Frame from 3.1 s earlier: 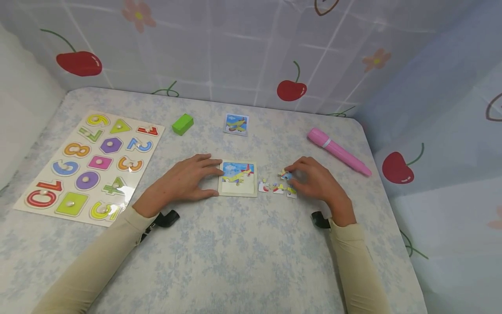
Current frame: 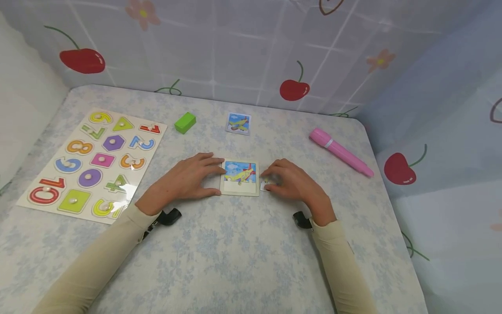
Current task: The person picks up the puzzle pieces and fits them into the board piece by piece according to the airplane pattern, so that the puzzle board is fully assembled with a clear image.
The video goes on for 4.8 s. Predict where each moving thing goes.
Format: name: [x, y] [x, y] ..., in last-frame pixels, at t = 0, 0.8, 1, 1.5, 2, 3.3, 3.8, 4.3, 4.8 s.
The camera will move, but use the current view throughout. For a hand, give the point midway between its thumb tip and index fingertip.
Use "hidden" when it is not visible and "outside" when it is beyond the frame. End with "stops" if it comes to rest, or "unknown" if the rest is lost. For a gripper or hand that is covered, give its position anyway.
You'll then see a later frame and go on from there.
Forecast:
white puzzle piece with red patch: [265, 185] [266, 186] [267, 185] [262, 182] [249, 182] [230, 184] stops
right hand: [267, 184] [267, 188] [267, 188] [264, 185] [250, 184] [231, 187] [231, 188] [242, 184] [264, 182]

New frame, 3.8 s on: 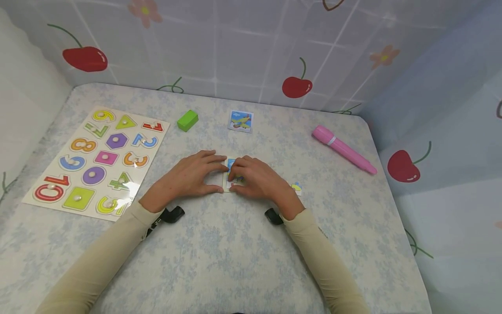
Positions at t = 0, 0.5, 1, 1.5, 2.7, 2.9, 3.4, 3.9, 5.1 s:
red, yellow and white puzzle piece: hidden hidden hidden [283, 186] [282, 185] [281, 185] [275, 184] [267, 183] [247, 183]
right hand: [233, 186] [244, 182] [266, 179] [286, 180] [285, 186] [284, 186] [279, 185] [270, 185] [251, 185]

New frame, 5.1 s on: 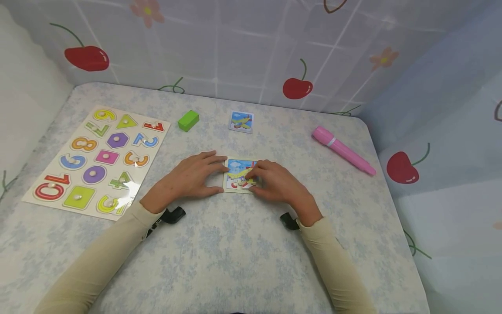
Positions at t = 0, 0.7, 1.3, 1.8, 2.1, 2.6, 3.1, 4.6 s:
yellow and white puzzle piece: [296, 187] [296, 187] [296, 187] [296, 187] [296, 187] [296, 187] [297, 187] [285, 180]
right hand: [251, 185] [246, 186] [248, 185] [263, 182] [274, 183] [284, 185] [291, 187] [285, 184]

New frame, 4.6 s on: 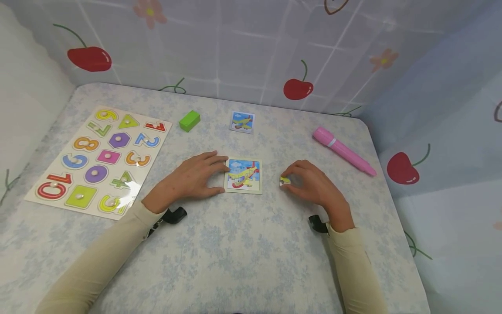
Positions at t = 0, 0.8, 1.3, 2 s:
yellow and white puzzle piece: [285, 181] [266, 179] [256, 182] [253, 183]
right hand: [285, 184] [268, 182] [258, 184] [254, 187]

